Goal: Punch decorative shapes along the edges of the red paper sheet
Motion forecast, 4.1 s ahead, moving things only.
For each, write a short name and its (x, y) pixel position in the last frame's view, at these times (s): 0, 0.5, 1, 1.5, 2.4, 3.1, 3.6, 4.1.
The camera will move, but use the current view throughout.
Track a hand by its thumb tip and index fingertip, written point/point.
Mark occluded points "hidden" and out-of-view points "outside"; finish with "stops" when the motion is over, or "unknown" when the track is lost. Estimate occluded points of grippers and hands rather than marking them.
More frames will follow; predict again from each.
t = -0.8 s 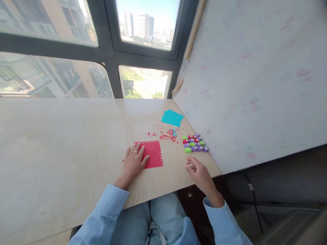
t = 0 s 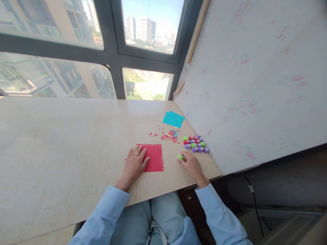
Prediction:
green craft punch: (181, 157) (173, 151) (167, 147) (170, 146) (171, 153) (161, 141) stops
left hand: (148, 157)/(146, 150) (148, 158)/(145, 151) (148, 155)/(140, 145) (148, 155)/(142, 147) (143, 149)/(132, 140) (141, 149)/(136, 144) (142, 149)/(137, 145) (142, 150)/(139, 147)
right hand: (179, 158)/(179, 154) (173, 153)/(170, 147) (166, 148)/(165, 146) (170, 145)/(169, 144) (172, 150)/(169, 149) (161, 142)/(161, 138) (164, 141)/(161, 139) (163, 144)/(162, 138)

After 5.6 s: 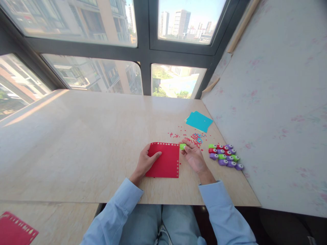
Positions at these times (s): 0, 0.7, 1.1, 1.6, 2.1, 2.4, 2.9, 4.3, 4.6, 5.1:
green craft punch: (182, 146) (182, 147) (182, 147) (180, 148) (180, 149) (180, 149) (180, 149) (187, 145) (191, 144) (193, 144)
right hand: (185, 147)/(183, 141) (184, 148)/(183, 141) (184, 148)/(183, 141) (181, 151)/(180, 143) (181, 152)/(179, 144) (181, 152)/(179, 144) (180, 152)/(179, 144) (190, 142)/(188, 143) (195, 140)/(190, 143) (197, 140)/(192, 143)

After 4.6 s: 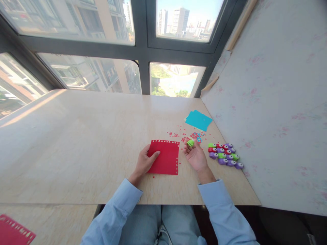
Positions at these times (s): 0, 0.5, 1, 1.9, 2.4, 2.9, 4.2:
green craft punch: (191, 144) (192, 143) (193, 143) (192, 143) (191, 143) (187, 143) (162, 159)
left hand: (160, 150)/(158, 147) (159, 150)/(158, 148) (159, 150)/(158, 148) (159, 150)/(153, 139) (152, 148)/(149, 143) (153, 150)/(153, 147) (169, 161)/(165, 152)
right hand: (195, 140)/(190, 142) (196, 139)/(192, 142) (196, 138)/(192, 142) (196, 138)/(191, 141) (197, 139)/(192, 142) (192, 144)/(190, 141) (177, 160)/(173, 151)

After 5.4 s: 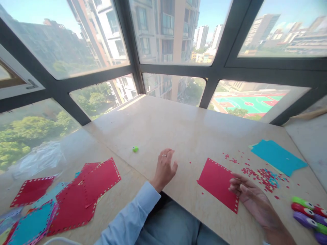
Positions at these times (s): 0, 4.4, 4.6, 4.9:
right hand: (242, 185)/(234, 175) (274, 234)/(253, 222) (283, 239)/(263, 227) (306, 232)/(284, 219)

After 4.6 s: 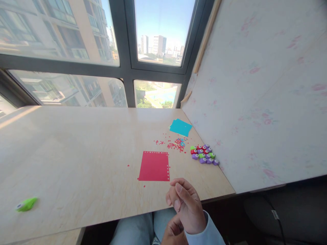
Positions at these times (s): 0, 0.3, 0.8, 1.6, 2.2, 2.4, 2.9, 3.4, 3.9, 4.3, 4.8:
red paper sheet with punched edges: (155, 165) (155, 165) (155, 165) (155, 165) (155, 165) (155, 165) (155, 165) (155, 165) (158, 169) (159, 172) (158, 173)
purple craft punch: (195, 157) (195, 157) (195, 157) (195, 157) (196, 160) (196, 162) (193, 160) (190, 154) (192, 151) (194, 150) (187, 156)
left hand: (192, 230)/(195, 226) (189, 216)/(188, 233) (148, 178)/(148, 178) (146, 179)/(150, 177) (146, 180)/(149, 177) (146, 180)/(149, 177) (144, 181)/(147, 178) (146, 179)/(145, 173) (159, 161)/(159, 155) (160, 162)/(159, 157) (159, 163)/(160, 160)
right hand: (178, 185)/(170, 186) (188, 169)/(183, 169) (195, 162)/(196, 154) (194, 161)/(195, 157) (192, 160)/(193, 157) (191, 159)/(192, 159) (190, 160)/(190, 158) (190, 161)/(191, 158) (193, 159)/(193, 155) (197, 159)/(198, 153) (195, 162)/(188, 162)

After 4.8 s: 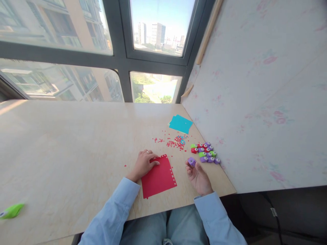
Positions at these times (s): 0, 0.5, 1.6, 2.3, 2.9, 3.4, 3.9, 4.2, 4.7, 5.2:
purple craft punch: (192, 162) (176, 160) (174, 161) (169, 160) stops
right hand: (197, 162)/(189, 161) (171, 159)/(175, 161) (174, 162)/(172, 158) (170, 161)/(168, 158) stops

